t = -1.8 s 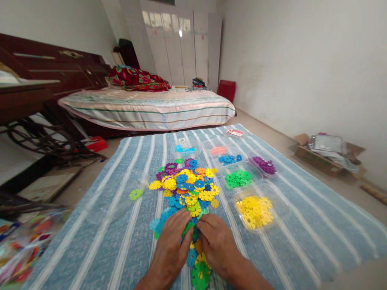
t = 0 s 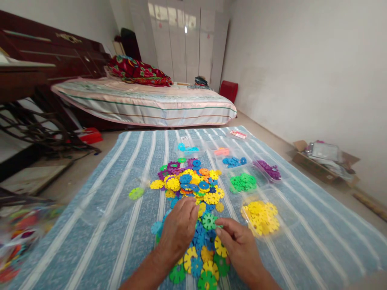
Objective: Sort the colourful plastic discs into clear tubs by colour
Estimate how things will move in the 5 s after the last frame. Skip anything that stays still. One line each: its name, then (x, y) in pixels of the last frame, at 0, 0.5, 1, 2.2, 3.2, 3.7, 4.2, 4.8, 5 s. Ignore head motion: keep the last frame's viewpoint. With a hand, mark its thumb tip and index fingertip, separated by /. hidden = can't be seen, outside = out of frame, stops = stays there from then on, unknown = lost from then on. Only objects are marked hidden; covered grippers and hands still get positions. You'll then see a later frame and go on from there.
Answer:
small yellow disc: hidden (210, 222) (238, 218) hidden hidden hidden hidden hidden hidden
lime green disc: hidden (198, 223) (193, 212) hidden hidden hidden hidden hidden hidden
yellow disc: hidden hidden hidden hidden (207, 202) (205, 212) (205, 211) (276, 207) (255, 218)
left hand: (196, 207)/(198, 212) (206, 211)/(205, 219) (198, 211)/(199, 203) (194, 204)/(197, 198) (201, 202)/(199, 197) (200, 203)/(197, 200) (196, 200)/(193, 195) (198, 202)/(195, 194) (202, 206)/(199, 196)
right hand: (215, 230)/(212, 228) (210, 223)/(215, 228) (242, 221)/(244, 230) (213, 227)/(206, 223) (210, 213)/(208, 202) (207, 215)/(207, 208) (212, 213)/(209, 213) (271, 204)/(267, 200) (252, 215)/(247, 209)

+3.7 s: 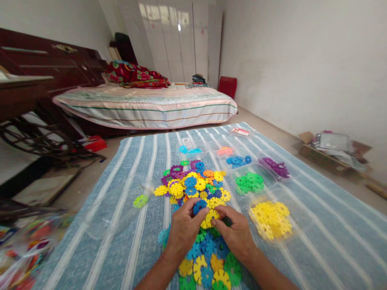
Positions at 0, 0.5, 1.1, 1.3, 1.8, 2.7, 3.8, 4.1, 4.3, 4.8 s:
blue disc: (200, 207) (197, 204) (199, 203) (202, 205) (210, 211) hidden hidden hidden hidden hidden
yellow disc: (212, 217) (212, 217) (288, 209) (266, 224) (225, 222) hidden hidden hidden hidden hidden
left hand: (207, 208)/(203, 205) (202, 205)/(199, 199) (204, 207)/(200, 199) (209, 211)/(205, 201) (214, 215)/(212, 208) (212, 219)/(215, 211) (209, 216)/(209, 206) (212, 217)/(214, 208) stops
right hand: (215, 221)/(214, 213) (219, 219)/(217, 218) (283, 206)/(277, 202) (262, 220)/(256, 214) (228, 225)/(223, 218) (233, 235)/(225, 227) (232, 231)/(225, 229) (232, 231)/(226, 229) (231, 228)/(224, 224) (223, 213)/(217, 211)

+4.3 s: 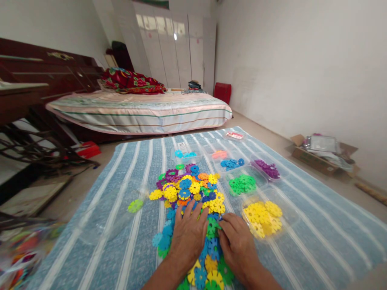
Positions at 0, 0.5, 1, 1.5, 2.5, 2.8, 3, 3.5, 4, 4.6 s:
yellow disc: hidden (209, 205) (212, 207) (212, 208) (212, 208) (218, 211) (246, 204) (260, 205) hidden hidden
left hand: (206, 220)/(209, 211) (205, 222)/(210, 211) (206, 224)/(212, 214) (205, 225)/(212, 214) (205, 224)/(212, 215) stops
right hand: (224, 229)/(217, 225) (216, 215)/(211, 213) (223, 214)/(215, 207) (222, 213)/(216, 208) (220, 216)/(213, 209) (229, 218)/(222, 208) (252, 212)/(248, 202) (259, 217)/(254, 210) (217, 218)/(213, 220) (257, 210)/(254, 205)

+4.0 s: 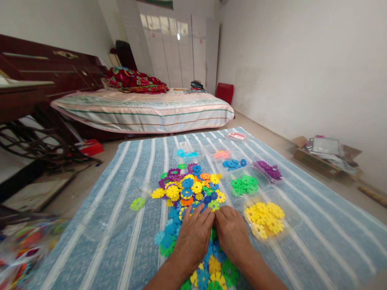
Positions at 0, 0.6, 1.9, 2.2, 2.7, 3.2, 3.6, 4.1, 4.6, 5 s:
left hand: (209, 225)/(216, 216) (208, 226)/(216, 217) (200, 200)/(198, 196) (199, 202)/(200, 205) (209, 224)/(210, 216) (194, 204)/(187, 192) (205, 220)/(207, 207) (182, 198)/(169, 192) (203, 212)/(200, 201) (187, 192)/(192, 178)
right hand: (218, 217)/(214, 220) (259, 211)/(256, 206) (221, 226)/(217, 218) (222, 226)/(218, 217) (228, 234)/(222, 227) (236, 248)/(232, 238) (223, 234)/(222, 221) stops

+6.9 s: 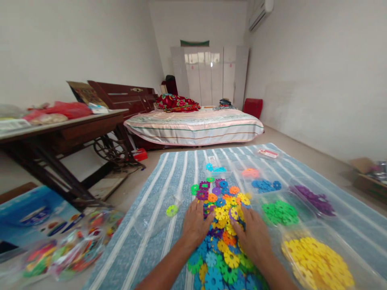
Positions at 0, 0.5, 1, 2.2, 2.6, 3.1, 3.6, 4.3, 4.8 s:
pile of mixed plastic discs: (223, 232) (221, 227) (220, 225) (222, 226) (222, 226) (223, 226) (224, 226) (223, 226) (220, 229)
yellow disc: hidden hidden hidden hidden hidden (240, 206) (248, 213) (249, 216) (250, 218)
left hand: (212, 215)/(204, 203) (211, 191)/(204, 188) (206, 197)/(206, 191) (218, 198)/(222, 184) (236, 204)/(240, 196) unknown
right hand: (236, 221)/(239, 209) (239, 218)/(240, 209) (238, 219)/(239, 210) (232, 228)/(229, 220) (239, 221)/(233, 217) (245, 215)/(241, 214) (248, 214)/(242, 211) (247, 214)/(242, 215) (247, 215)/(243, 217)

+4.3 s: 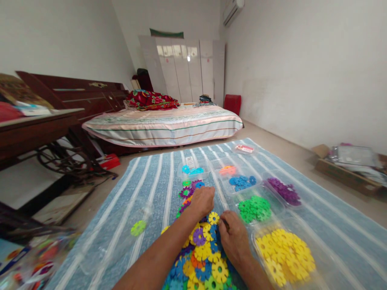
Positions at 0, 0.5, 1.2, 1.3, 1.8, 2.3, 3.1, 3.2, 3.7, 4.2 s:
pile of mixed plastic discs: (200, 238) (197, 241) (195, 242) (196, 241) (196, 243) (196, 245) (200, 245) (201, 244) (199, 243) (198, 242)
left hand: (210, 198)/(213, 196) (197, 189)/(199, 186) (190, 197)/(187, 193) (194, 199)/(191, 192) (191, 204)/(192, 192) (173, 220)/(175, 209) (184, 229)/(181, 214) (191, 229)/(187, 213) (180, 226)/(183, 212) (177, 211)/(183, 210)

